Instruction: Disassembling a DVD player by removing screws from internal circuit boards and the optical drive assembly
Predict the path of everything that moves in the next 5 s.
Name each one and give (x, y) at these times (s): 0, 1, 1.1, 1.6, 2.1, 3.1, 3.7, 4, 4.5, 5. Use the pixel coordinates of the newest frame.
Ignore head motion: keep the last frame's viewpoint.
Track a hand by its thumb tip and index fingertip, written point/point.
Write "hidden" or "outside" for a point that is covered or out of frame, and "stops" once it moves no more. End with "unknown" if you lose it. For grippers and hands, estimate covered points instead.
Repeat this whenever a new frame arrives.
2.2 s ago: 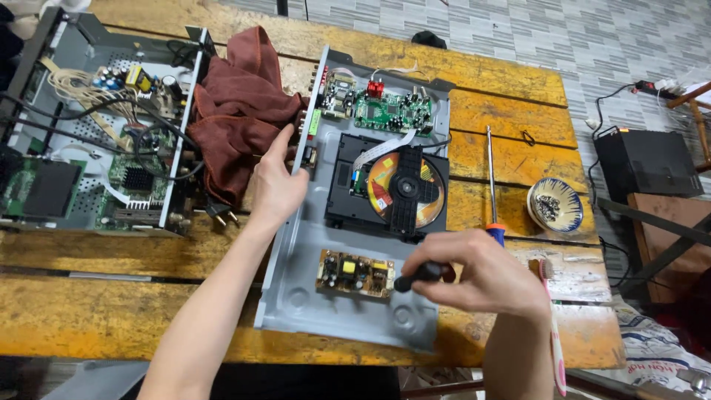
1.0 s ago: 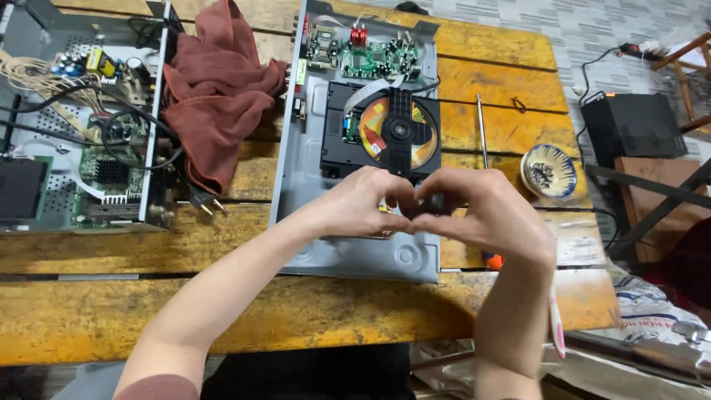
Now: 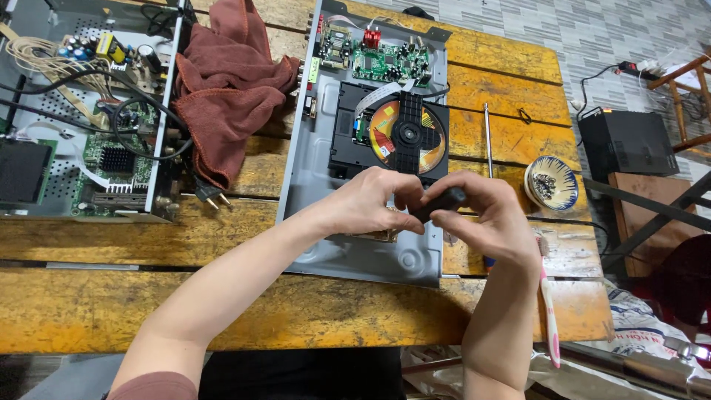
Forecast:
black-handled screwdriver: (435, 204) (436, 183) (435, 183) (430, 197) (427, 192) (425, 189) stops
left hand: (423, 230)/(421, 215) (332, 241)/(336, 199) (332, 242)/(336, 200) (333, 240)/(335, 201) (333, 239)/(335, 200) (328, 240)/(328, 199) stops
right hand: (431, 217)/(426, 195) (444, 171)/(446, 161) (444, 171)/(445, 161) (434, 201)/(431, 185) (430, 179)/(427, 165) (437, 183)/(431, 162) (437, 184)/(439, 170) (431, 177)/(441, 167) (422, 181)/(432, 158) (430, 176)/(432, 161)

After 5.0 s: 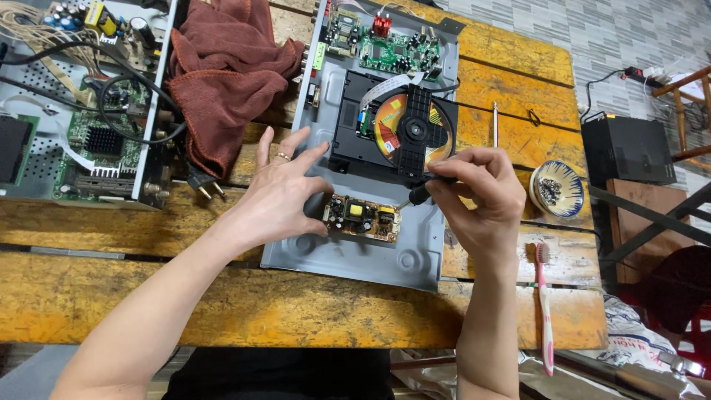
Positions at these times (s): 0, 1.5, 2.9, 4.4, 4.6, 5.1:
black-handled screwdriver: (427, 191) (433, 186) (433, 189) (347, 169) (342, 170) (342, 173)
left hand: (327, 237)/(326, 194) (439, 187)/(460, 177) (433, 210)/(447, 192) (353, 185)/(364, 154) (347, 184)/(344, 172) (346, 191)/(348, 182)
right hand: (437, 179)/(440, 163) (444, 180)/(452, 163) (441, 190)/(442, 191) (346, 162)/(350, 149) (343, 164)/(350, 147) (349, 172)/(335, 152)

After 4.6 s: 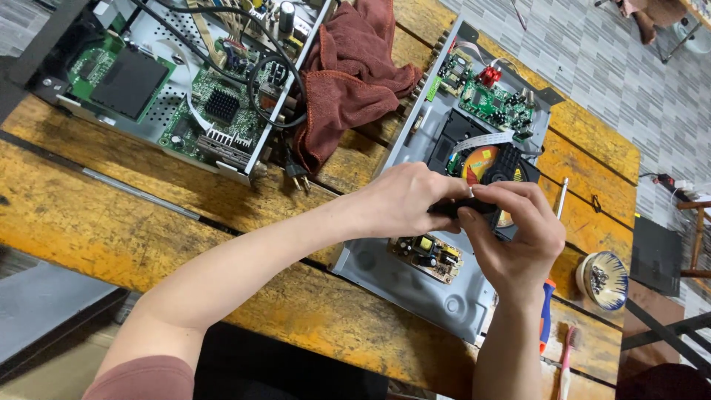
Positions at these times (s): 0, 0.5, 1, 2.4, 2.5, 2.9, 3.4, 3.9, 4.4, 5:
black-handled screwdriver: (458, 207) (462, 211) (472, 213) (470, 223) (468, 225) (471, 220) (469, 220) (475, 214) (481, 216) (487, 217)
left hand: (456, 221)/(457, 208) (456, 228)/(459, 220) (453, 230)/(457, 217) (450, 233)/(453, 223) (450, 236)/(455, 226) (453, 235)/(458, 222) (448, 232)/(458, 220) (450, 227)/(471, 209) (453, 230)/(456, 210) (461, 222)/(476, 213)
right hand: (462, 203)/(480, 191) (470, 213)/(474, 194) (467, 216)/(488, 203) (462, 237)/(502, 194) (473, 230)/(488, 209) (465, 224)/(491, 214) (472, 235)/(483, 201) (471, 217)/(488, 204) (459, 211)/(505, 236) (474, 206)/(497, 213)

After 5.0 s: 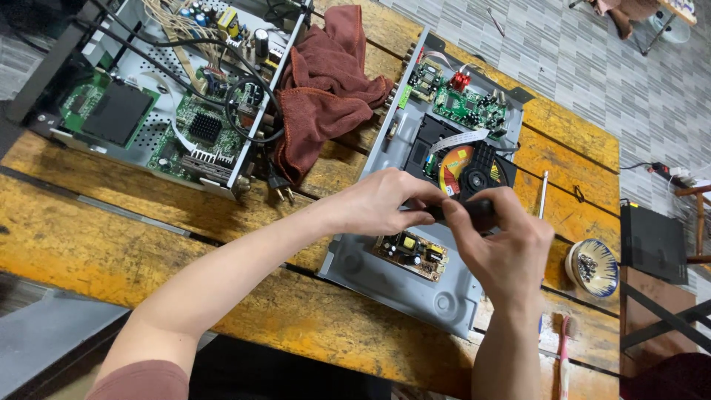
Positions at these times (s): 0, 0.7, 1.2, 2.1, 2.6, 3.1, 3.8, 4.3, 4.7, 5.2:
black-handled screwdriver: (458, 211) (438, 247) (432, 240) (431, 247) (425, 238) (423, 239) (423, 241) (424, 237) (423, 243) (414, 242)
left hand: (434, 218)/(448, 209) (417, 263)/(422, 254) (415, 252)/(413, 249) (420, 259)/(414, 251) (415, 252)/(399, 246) (412, 259)/(396, 250) (415, 270)/(403, 253) (416, 256)/(388, 239) (417, 261)/(409, 259) (411, 266)/(400, 248)
right hand: (444, 202)/(467, 207) (421, 252)/(428, 235) (413, 246)/(421, 232) (430, 256)/(432, 234) (421, 249)/(430, 230) (423, 250)/(421, 226) (423, 244)/(433, 233) (415, 241)/(432, 230) (423, 251)/(428, 237) (417, 247)/(429, 254)

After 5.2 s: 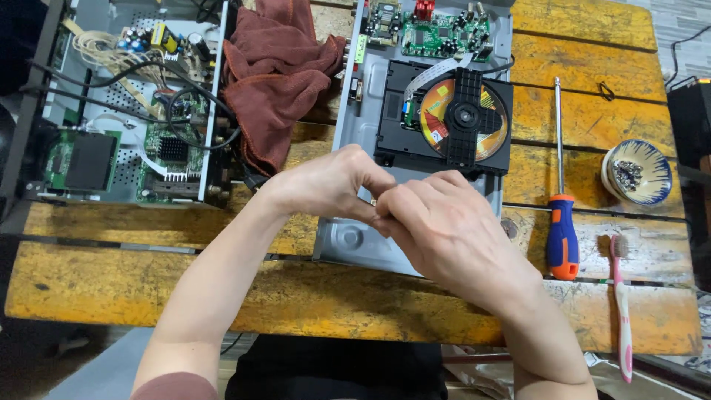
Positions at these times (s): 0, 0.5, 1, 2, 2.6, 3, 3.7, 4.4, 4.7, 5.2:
black-handled screwdriver: (381, 207) (386, 206) (404, 211) (401, 214) (404, 195) (396, 198) (396, 198) (402, 195) (394, 191) (386, 190)
left hand: (390, 231)/(373, 217) (395, 230)/(408, 221) (387, 223)/(404, 220) (393, 231)/(395, 214) (397, 222)/(412, 204) (390, 223)/(399, 211) (388, 221)/(413, 206) (398, 225)/(399, 211) (392, 222)/(405, 206) (389, 211)/(396, 208)
right hand: (381, 213)/(393, 217) (395, 221)/(397, 224) (380, 207)/(430, 224) (414, 217)/(395, 207) (394, 204)/(397, 176) (395, 206)/(384, 179) (387, 217)/(380, 178) (386, 208)/(392, 190) (391, 203)/(389, 178) (380, 214)/(377, 171)

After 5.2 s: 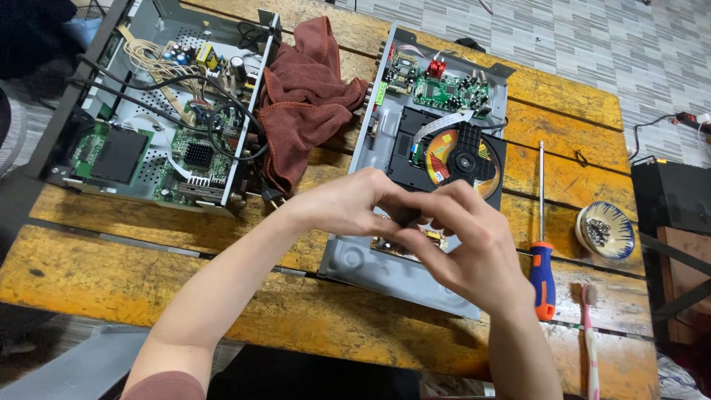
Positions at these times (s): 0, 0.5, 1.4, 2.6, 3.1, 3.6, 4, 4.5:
black-handled screwdriver: (404, 214) (413, 222) (417, 213) (419, 213) (410, 221) (414, 223) (414, 219) (421, 220)
left hand: (403, 234)/(409, 232) (407, 242)/(412, 227) (411, 236)/(422, 228) (408, 233)/(405, 233) (416, 241)/(419, 239) (416, 244)/(409, 228) (418, 241)/(411, 233) (423, 241)/(418, 231)
right hand: (399, 234)/(402, 196) (411, 228)/(407, 213) (412, 219)/(421, 201) (408, 219)/(419, 198) (412, 224)/(413, 207) (411, 233)/(412, 193) (407, 229)/(407, 200) (418, 227)/(419, 205)

